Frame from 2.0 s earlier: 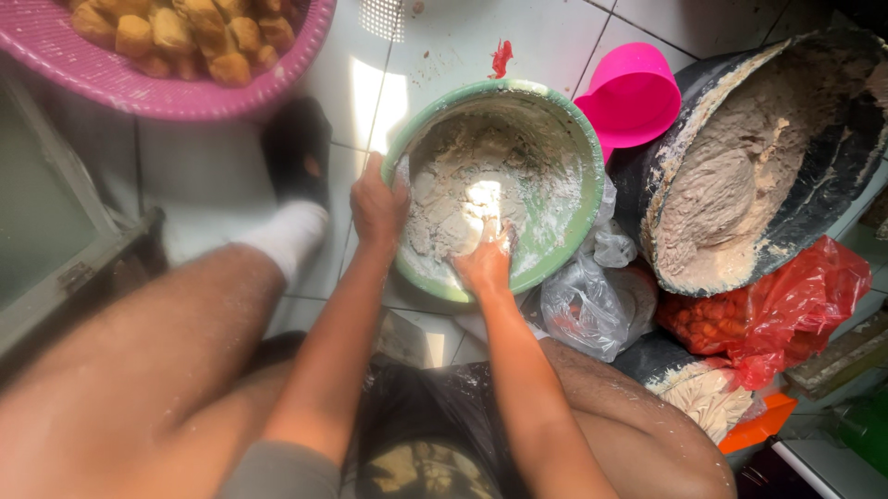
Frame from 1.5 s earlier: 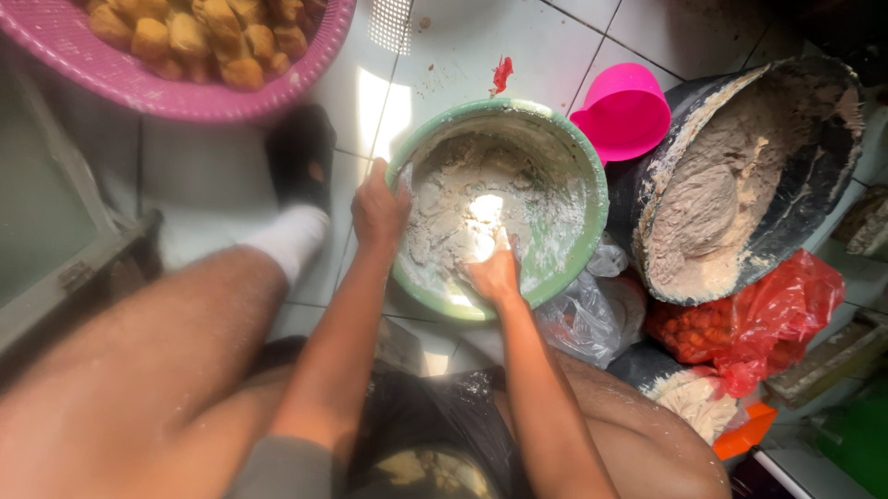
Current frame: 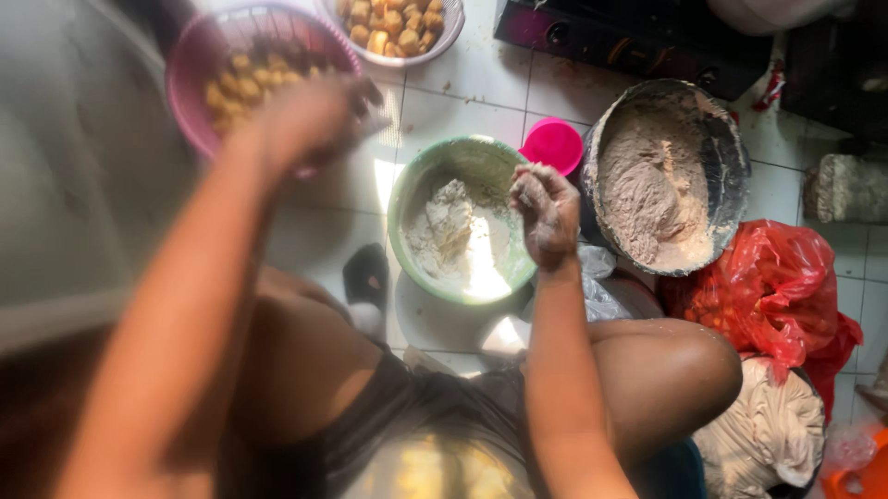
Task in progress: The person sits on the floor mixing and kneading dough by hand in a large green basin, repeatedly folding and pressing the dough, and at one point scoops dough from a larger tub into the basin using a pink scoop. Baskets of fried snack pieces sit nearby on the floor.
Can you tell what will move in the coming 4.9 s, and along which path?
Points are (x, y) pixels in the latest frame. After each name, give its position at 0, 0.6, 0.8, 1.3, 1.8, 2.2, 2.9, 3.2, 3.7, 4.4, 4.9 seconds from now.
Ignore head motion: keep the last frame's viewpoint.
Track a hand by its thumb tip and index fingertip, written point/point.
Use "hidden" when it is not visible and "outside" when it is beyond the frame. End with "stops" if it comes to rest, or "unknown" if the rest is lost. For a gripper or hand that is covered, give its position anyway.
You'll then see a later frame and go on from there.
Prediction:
batch of dough mixed with flour: (452, 229) (452, 229) (452, 229) (452, 229) (452, 229) (452, 229) (447, 246) (447, 252) (450, 241) stops
left hand: (383, 127)/(368, 108) (446, 163)/(448, 142) (459, 172)/(461, 154) (414, 202)/(423, 179) (399, 283)/(412, 246) (398, 300)/(406, 261) (409, 282)/(418, 215) (405, 293)/(427, 223) (404, 298)/(422, 238) (405, 297)/(427, 236) (413, 295)/(438, 238)
right hand: (533, 184)/(524, 176) (497, 256)/(501, 250) (479, 258)/(484, 267) (463, 256)/(468, 239) (509, 238)/(511, 232) (557, 228)/(561, 226) (414, 291)/(449, 266) (427, 292)/(439, 278) (448, 302)/(470, 257) (469, 268)/(472, 254) (444, 307)/(441, 283)

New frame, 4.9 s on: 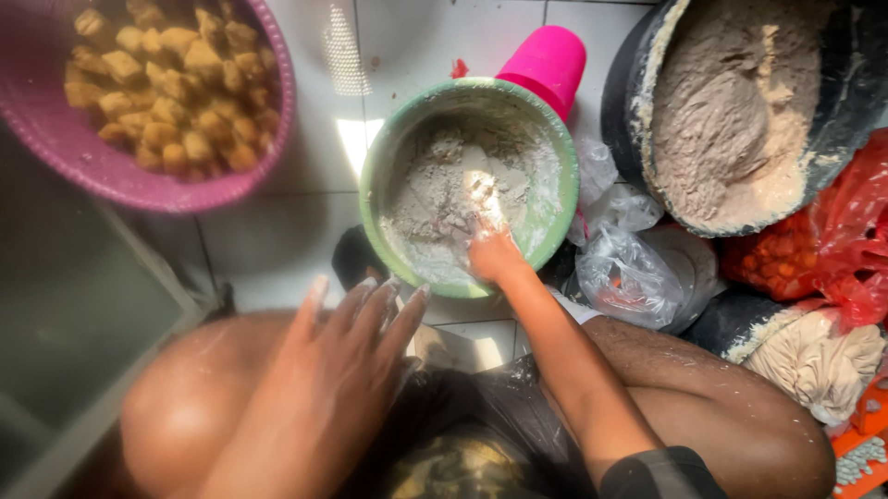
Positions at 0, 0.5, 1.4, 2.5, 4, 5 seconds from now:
green plastic basin: (469, 187) (469, 187) (469, 187) (475, 164) (491, 161) (486, 162)
pink plastic scoop: (544, 69) (544, 69) (630, 15) (732, 293) (749, 256) (749, 256)
batch of dough mixed with flour: (452, 194) (451, 190) (472, 177) stops
left hand: (393, 369)/(416, 287) (390, 380)/(409, 304) (383, 321)/(396, 266) (414, 237)/(390, 216) stops
right hand: (456, 257)/(450, 227) (494, 206)/(496, 200) (634, 106)/(653, 106) (713, 294)/(713, 282) (729, 101)/(700, 76) (732, 151)/(712, 148)

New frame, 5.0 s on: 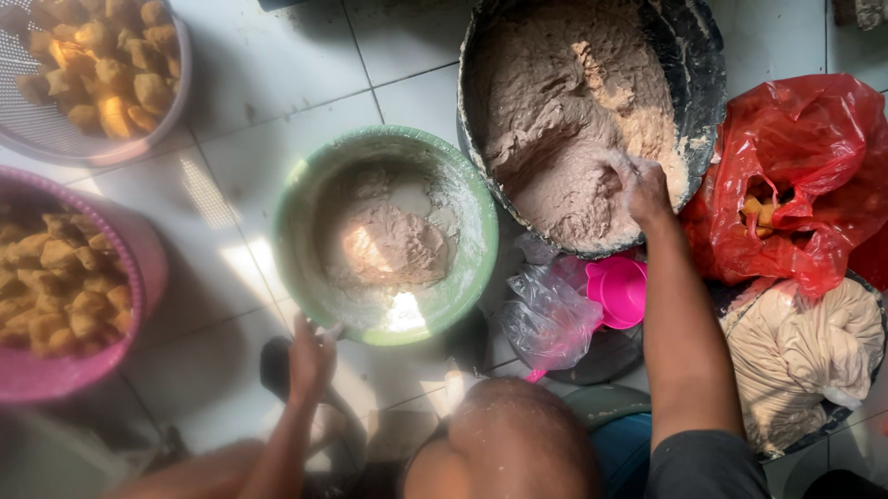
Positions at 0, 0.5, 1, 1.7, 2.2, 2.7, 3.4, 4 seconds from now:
right hand: (612, 154)/(597, 154) (538, 185)/(515, 189) (509, 229)/(496, 210) (573, 82)/(553, 77) (540, 142)/(507, 149) (559, 146)/(532, 137) (547, 191)/(532, 178) (548, 183)/(524, 190)

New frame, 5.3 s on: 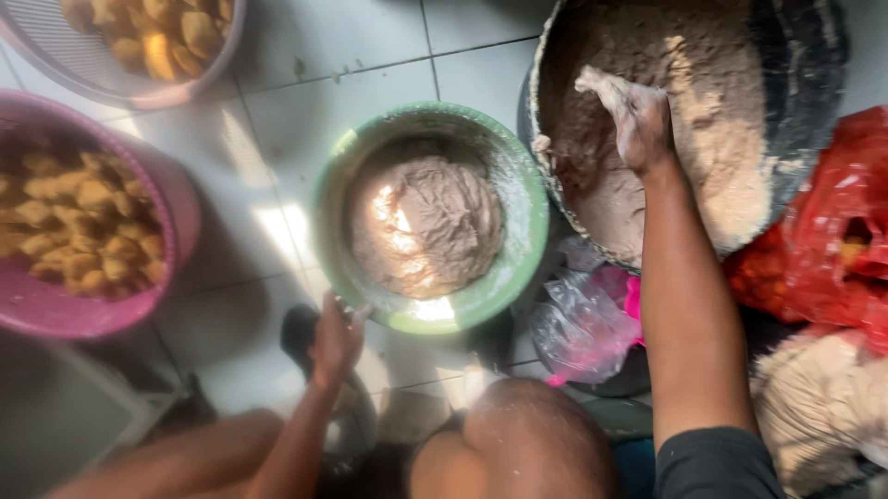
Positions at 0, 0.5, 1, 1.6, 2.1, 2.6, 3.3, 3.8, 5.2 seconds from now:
left hand: (367, 307)/(342, 288) (365, 312)/(338, 294) (368, 302)/(343, 283) (372, 302)/(349, 286) (366, 317)/(338, 301) (368, 319)/(342, 303) (372, 313)/(347, 297) (370, 318)/(347, 305) (368, 321)/(338, 307)
right hand: (609, 88)/(590, 79) (547, 153)/(534, 161) (551, 153)/(533, 134) (478, 231)/(472, 208) (626, 196)/(621, 199) (591, 198)/(579, 198) (466, 272)/(456, 263) (584, 140)/(564, 138) (681, 193)/(676, 193)

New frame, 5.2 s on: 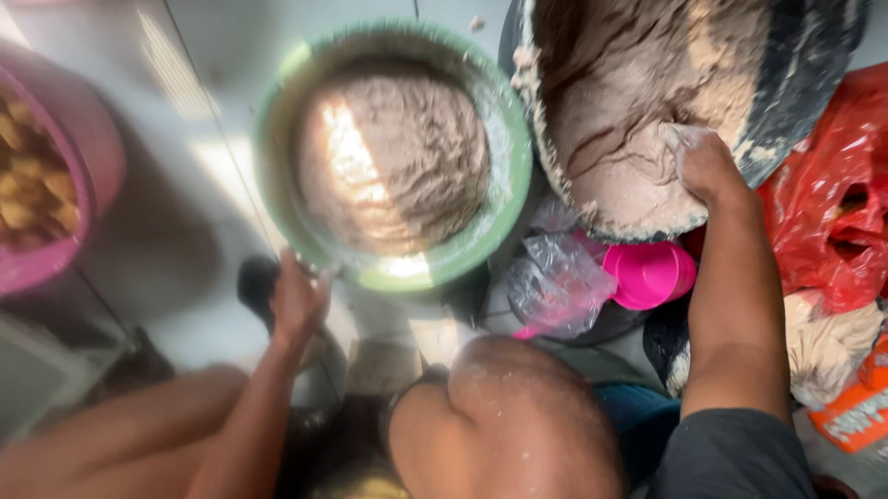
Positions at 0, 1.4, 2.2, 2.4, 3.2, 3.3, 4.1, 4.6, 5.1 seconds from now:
green plastic basin: (393, 157) (400, 148) (389, 170) (400, 181) (389, 194) (390, 195) (394, 174) (386, 176) (384, 174)
batch of dough mixed with flour: (393, 162) (380, 158) (367, 188) (367, 188) (359, 196) (350, 201) (345, 185) (316, 188) (363, 182)
left hand: (335, 269)/(302, 254) (355, 259)/(331, 251) (264, 207)/(236, 179) (264, 186)/(259, 173) (274, 192)/(272, 189) (274, 193)/(275, 191) (290, 226)/(286, 207) (269, 178)/(266, 153) (266, 178)/(273, 167)
right hand: (671, 142)/(665, 141) (435, 212)/(432, 190) (480, 150)/(482, 134) (481, 118)/(483, 111) (436, 150)/(446, 140) (436, 177)/(442, 155) (412, 138)/(397, 138) (425, 103)/(430, 88) (401, 100)/(418, 115)

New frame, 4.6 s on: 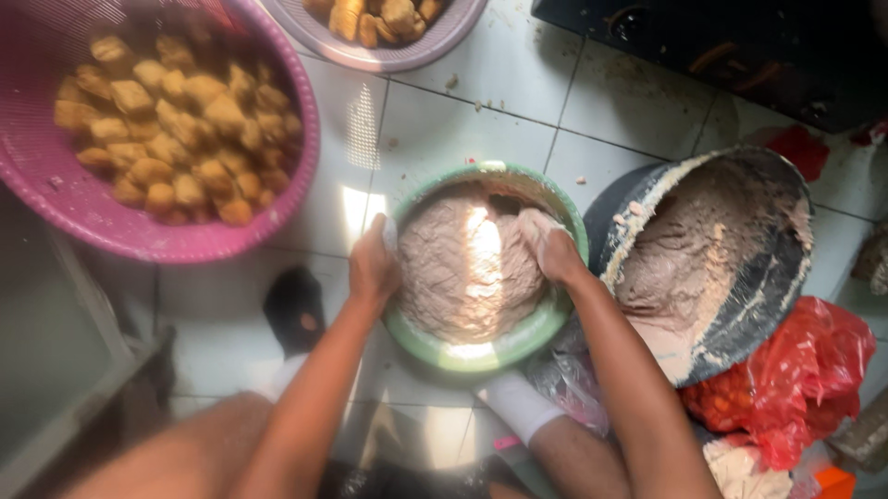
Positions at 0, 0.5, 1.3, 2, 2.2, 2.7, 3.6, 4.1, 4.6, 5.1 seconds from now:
green plastic basin: (480, 268) (483, 266) (482, 268) (483, 259) (483, 261) (482, 263) (468, 272) (465, 273) (459, 285) (462, 292)
batch of dough mixed with flour: (469, 268) (465, 267) (464, 266) (471, 278) (475, 275) (472, 265) (462, 277) (460, 271) (465, 311) (457, 294)
left hand: (381, 235)/(386, 215) (382, 236)/(388, 228) (386, 234)/(388, 236) (390, 215)/(386, 203) (387, 222)/(387, 211) (383, 232)/(388, 208) (366, 267)/(361, 251) (365, 262)/(361, 251) (364, 303)/(347, 285) (373, 241)/(380, 229)
right hand: (523, 224)/(521, 212) (481, 207)/(484, 222) (473, 205)/(467, 207) (452, 332)/(454, 298) (470, 307)/(468, 289) (471, 282)/(476, 250) (476, 324)/(477, 306) (463, 259)/(463, 251) (455, 289)/(470, 265) (509, 268)/(509, 260)

